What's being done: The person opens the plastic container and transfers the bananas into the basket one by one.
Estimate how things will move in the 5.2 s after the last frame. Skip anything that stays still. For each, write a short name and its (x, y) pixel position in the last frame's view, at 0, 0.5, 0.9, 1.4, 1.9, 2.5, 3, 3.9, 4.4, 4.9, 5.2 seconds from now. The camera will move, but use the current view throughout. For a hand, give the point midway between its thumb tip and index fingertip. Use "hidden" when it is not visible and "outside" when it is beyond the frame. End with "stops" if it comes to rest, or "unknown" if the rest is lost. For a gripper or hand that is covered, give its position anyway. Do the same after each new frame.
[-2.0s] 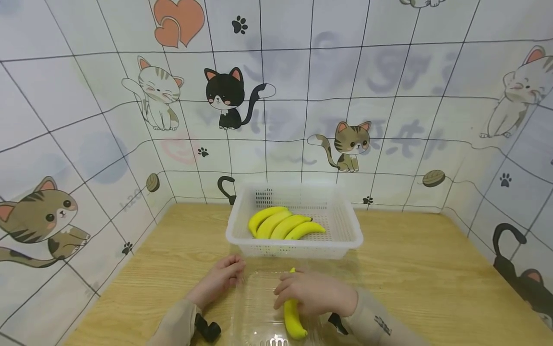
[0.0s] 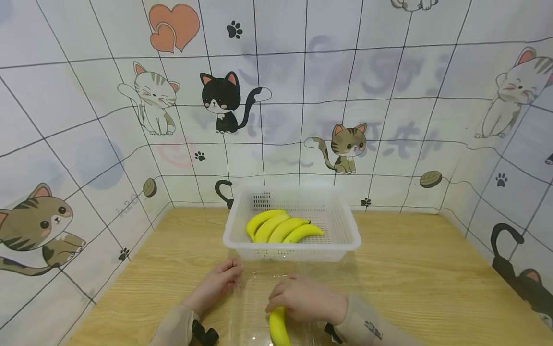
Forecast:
yellow banana: (276, 316) (277, 317) (277, 318) (276, 317) (273, 316) (271, 312) (269, 307) (271, 296) (274, 290) (276, 278) (279, 271)
right hand: (279, 310) (279, 310) (280, 312) (278, 313) (277, 309) (277, 307) (276, 302) (279, 293) (281, 288) (284, 275) (285, 270)

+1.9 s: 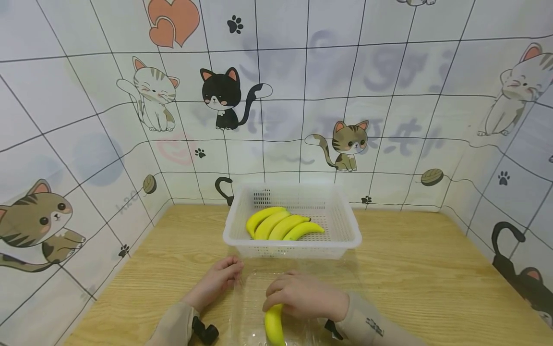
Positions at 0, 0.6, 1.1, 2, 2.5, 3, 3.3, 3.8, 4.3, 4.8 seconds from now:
yellow banana: (273, 313) (271, 309) (269, 304) (271, 294) (273, 288) (276, 276) (279, 269) (281, 257) (286, 234) (289, 222)
right hand: (277, 307) (277, 304) (276, 300) (279, 290) (281, 286) (284, 273) (286, 268) (288, 256) (294, 234) (297, 222)

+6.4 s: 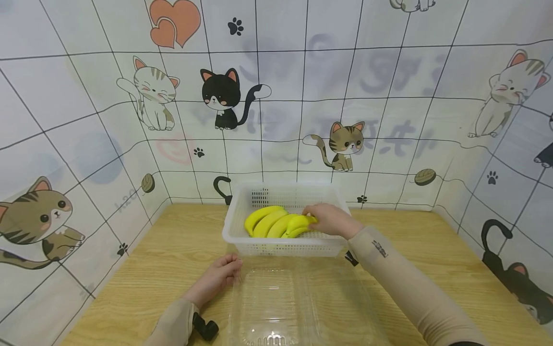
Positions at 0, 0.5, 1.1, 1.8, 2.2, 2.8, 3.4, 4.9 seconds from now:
yellow banana: (297, 221) (299, 225) (301, 227) (301, 231) (300, 233) (302, 236) stops
right hand: (308, 223) (309, 226) (310, 229) (310, 231) (309, 233) (311, 236) (312, 235) (327, 222)

